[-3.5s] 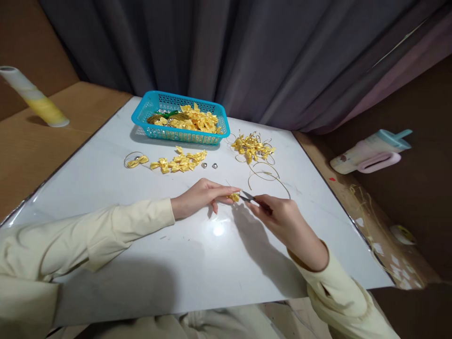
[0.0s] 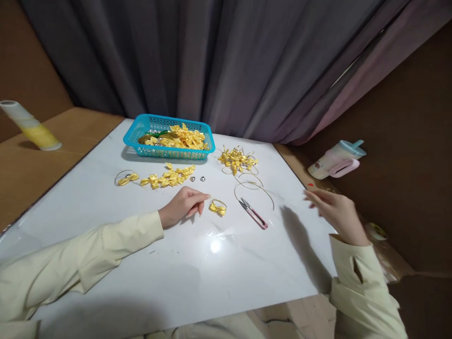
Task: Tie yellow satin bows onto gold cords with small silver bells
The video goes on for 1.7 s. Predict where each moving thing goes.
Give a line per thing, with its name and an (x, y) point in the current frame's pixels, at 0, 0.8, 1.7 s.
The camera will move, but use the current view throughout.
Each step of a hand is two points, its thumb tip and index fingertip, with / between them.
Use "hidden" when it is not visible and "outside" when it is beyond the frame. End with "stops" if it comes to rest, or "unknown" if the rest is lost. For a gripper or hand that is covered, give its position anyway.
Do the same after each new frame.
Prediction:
left hand: (211, 196)/(201, 215) (213, 207)/(212, 202) (203, 203)/(208, 206)
right hand: (305, 193)/(304, 199) (227, 199)/(219, 194) (222, 209)/(214, 211)

